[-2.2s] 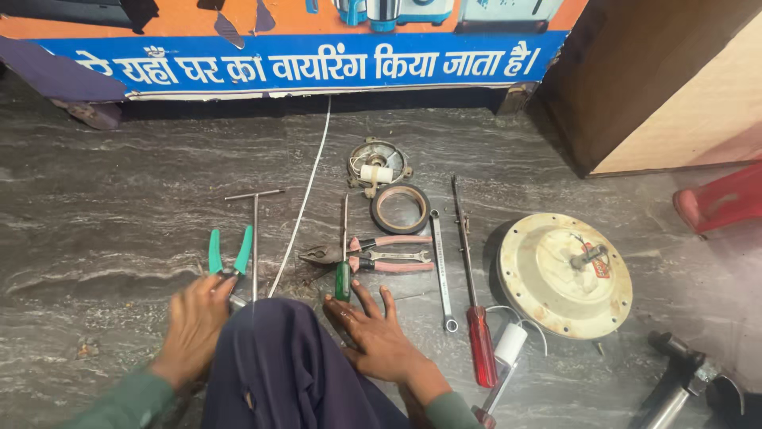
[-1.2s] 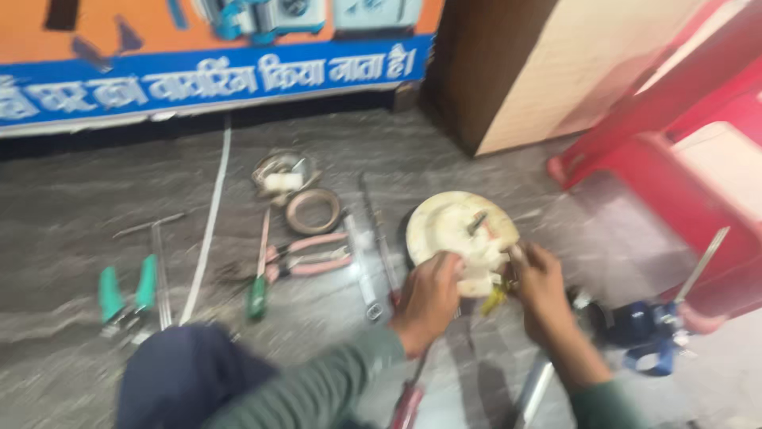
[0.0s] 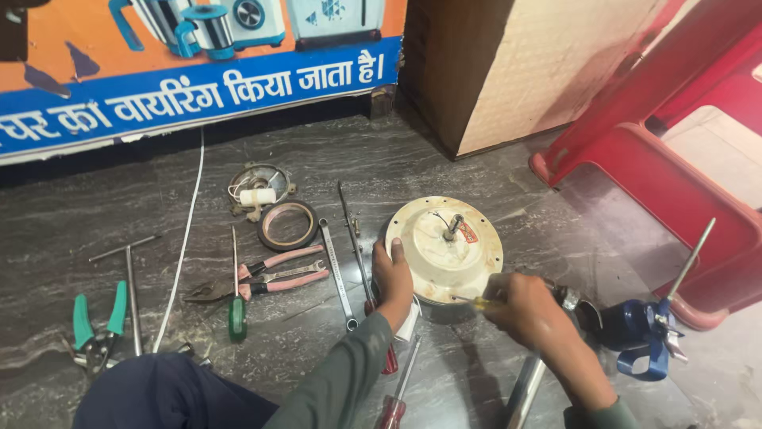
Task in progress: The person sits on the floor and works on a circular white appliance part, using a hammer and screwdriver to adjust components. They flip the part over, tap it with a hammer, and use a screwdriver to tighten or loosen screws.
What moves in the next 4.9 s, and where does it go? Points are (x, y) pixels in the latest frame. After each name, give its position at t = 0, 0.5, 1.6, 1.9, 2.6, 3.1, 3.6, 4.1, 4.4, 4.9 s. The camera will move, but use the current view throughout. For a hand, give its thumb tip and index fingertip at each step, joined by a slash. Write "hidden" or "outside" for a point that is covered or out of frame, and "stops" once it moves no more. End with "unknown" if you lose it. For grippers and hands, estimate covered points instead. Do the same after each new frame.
small yellow-handled screwdriver: (479, 303) (474, 277) (479, 282) (479, 280) (469, 290) (472, 290) (474, 290) (463, 292) (460, 292) (471, 289)
left hand: (397, 234)/(387, 230) (394, 234)/(384, 229) (395, 240)/(384, 225) (394, 244)/(387, 227) stops
right hand: (491, 310)/(493, 301) (476, 285)/(476, 266) (475, 285)/(476, 275) (478, 285)/(480, 272) (474, 288)/(469, 278) (458, 304)/(452, 293) (482, 288)/(482, 277) (481, 302)/(470, 290) (479, 303)/(471, 292) (486, 289)/(478, 274)

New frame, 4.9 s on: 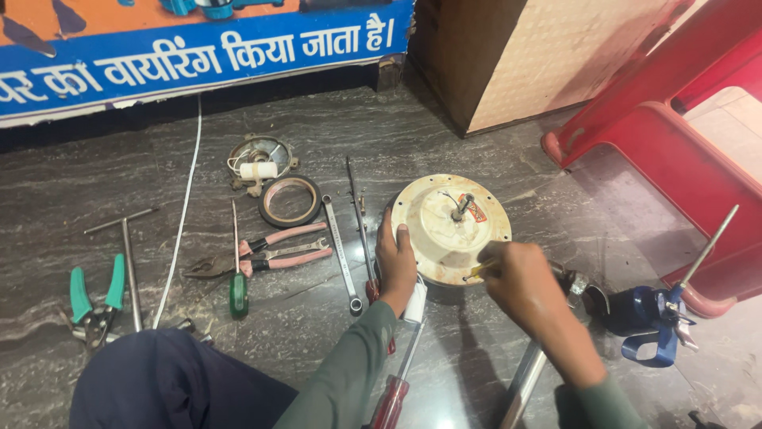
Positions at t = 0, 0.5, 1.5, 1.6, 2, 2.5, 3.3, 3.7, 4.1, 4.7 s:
small yellow-handled screwdriver: (479, 272) (526, 276) (530, 297) stops
small metal bolt: (492, 289) (492, 289) (462, 290) hidden hidden hidden hidden hidden hidden hidden
right hand: (492, 271)/(484, 256) (524, 300)/(529, 287) (467, 298)/(470, 291) (462, 302)/(465, 295) (456, 295)/(459, 291) (460, 288)/(468, 292) (464, 291)/(470, 288) (470, 299)/(466, 287) (460, 282)/(469, 284) (460, 282)/(463, 281)

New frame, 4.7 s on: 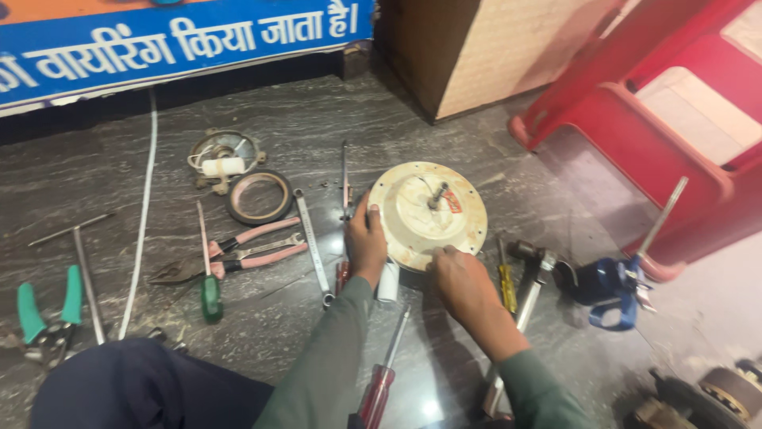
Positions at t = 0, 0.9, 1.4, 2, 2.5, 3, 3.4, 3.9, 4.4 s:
left hand: (373, 205)/(370, 189) (425, 264)/(413, 210) (426, 265)/(423, 226) (429, 271)/(422, 221) (426, 274)/(427, 223) (427, 267)/(427, 223) (428, 264)/(428, 222) (427, 263)/(429, 216) (432, 268)/(419, 218)
right hand: (437, 268)/(440, 266) (426, 252)/(435, 249) (437, 240)/(439, 231) (434, 240)/(437, 231) (435, 245)/(437, 246) (433, 249)/(435, 247) (421, 250)/(425, 253) (429, 252)/(439, 245) (375, 205)/(361, 182)

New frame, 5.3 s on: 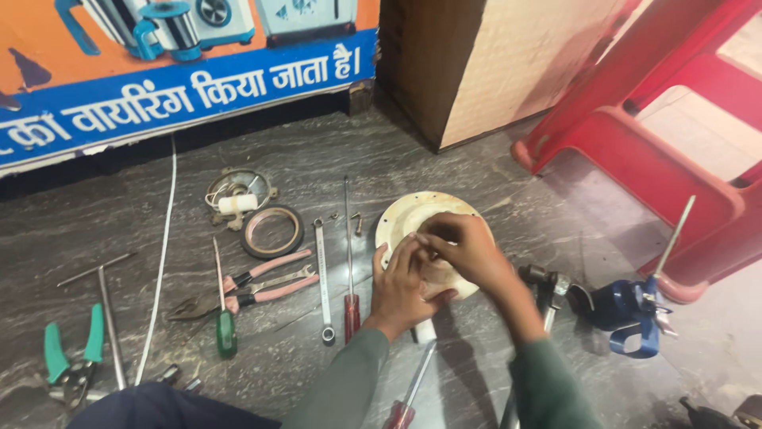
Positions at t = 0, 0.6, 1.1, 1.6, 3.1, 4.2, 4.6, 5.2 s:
round cream fan motor housing: (433, 245) (429, 245) (432, 239) (437, 240) (439, 230) stops
left hand: (459, 295)/(429, 244) (427, 283)/(418, 215) (452, 279)/(414, 223) (415, 273)/(398, 192) (442, 293)/(422, 213) (434, 276)/(421, 212) (433, 268)/(421, 210) (417, 262)/(418, 211)
right hand: (424, 241)/(425, 237) (475, 259)/(474, 250) (483, 252)/(480, 246) (473, 272)/(476, 265) (444, 269)/(449, 267) (445, 279)/(449, 272) (439, 281)/(447, 264) (440, 274)/(444, 272)

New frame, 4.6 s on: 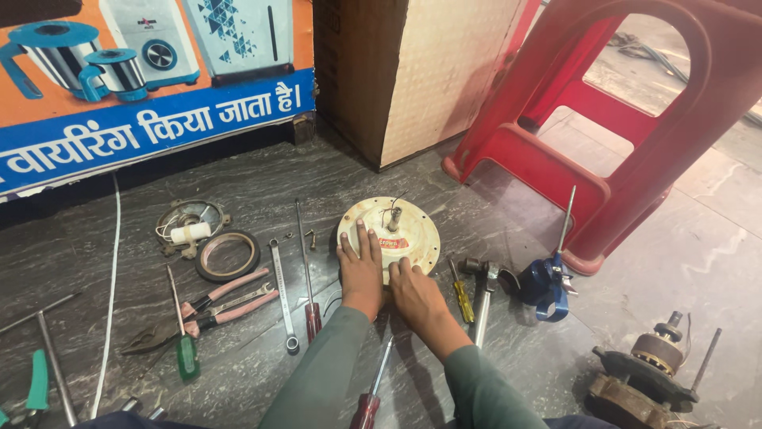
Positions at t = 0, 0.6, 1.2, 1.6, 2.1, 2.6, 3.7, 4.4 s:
left hand: (387, 279)/(370, 225) (372, 274)/(368, 227) (377, 276)/(366, 225) (377, 278)/(366, 229) (384, 294)/(367, 233) (383, 297)/(366, 237) (385, 298)/(366, 236) (376, 284)/(366, 232)
right hand: (394, 289)/(399, 272) (394, 283)/(398, 281) (391, 283)/(398, 279) (394, 286)/(395, 281) (404, 280)/(402, 274) (400, 287)/(399, 287) (400, 290)/(398, 290) (403, 277)/(404, 272)

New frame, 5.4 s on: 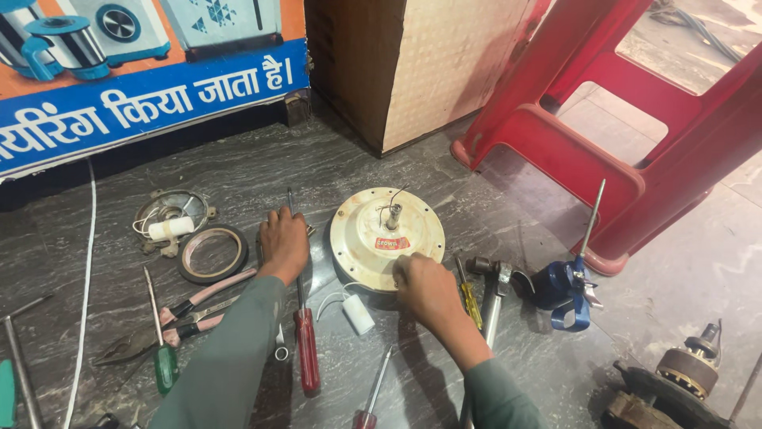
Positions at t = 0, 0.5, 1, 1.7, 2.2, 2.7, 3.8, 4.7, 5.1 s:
left hand: (303, 223)/(303, 219) (316, 230)/(309, 226) (405, 240)/(403, 233) (401, 272)/(393, 241) (415, 243)/(377, 220) (424, 273)/(381, 208) (408, 280)/(383, 212) stops
right hand: (401, 275)/(402, 277) (409, 277)/(406, 272) (412, 232)/(406, 223) (426, 266)/(426, 253) (426, 245)/(429, 243) (435, 259)/(435, 251) (418, 280)/(413, 272) (428, 277)/(425, 277) (414, 274)/(425, 275)

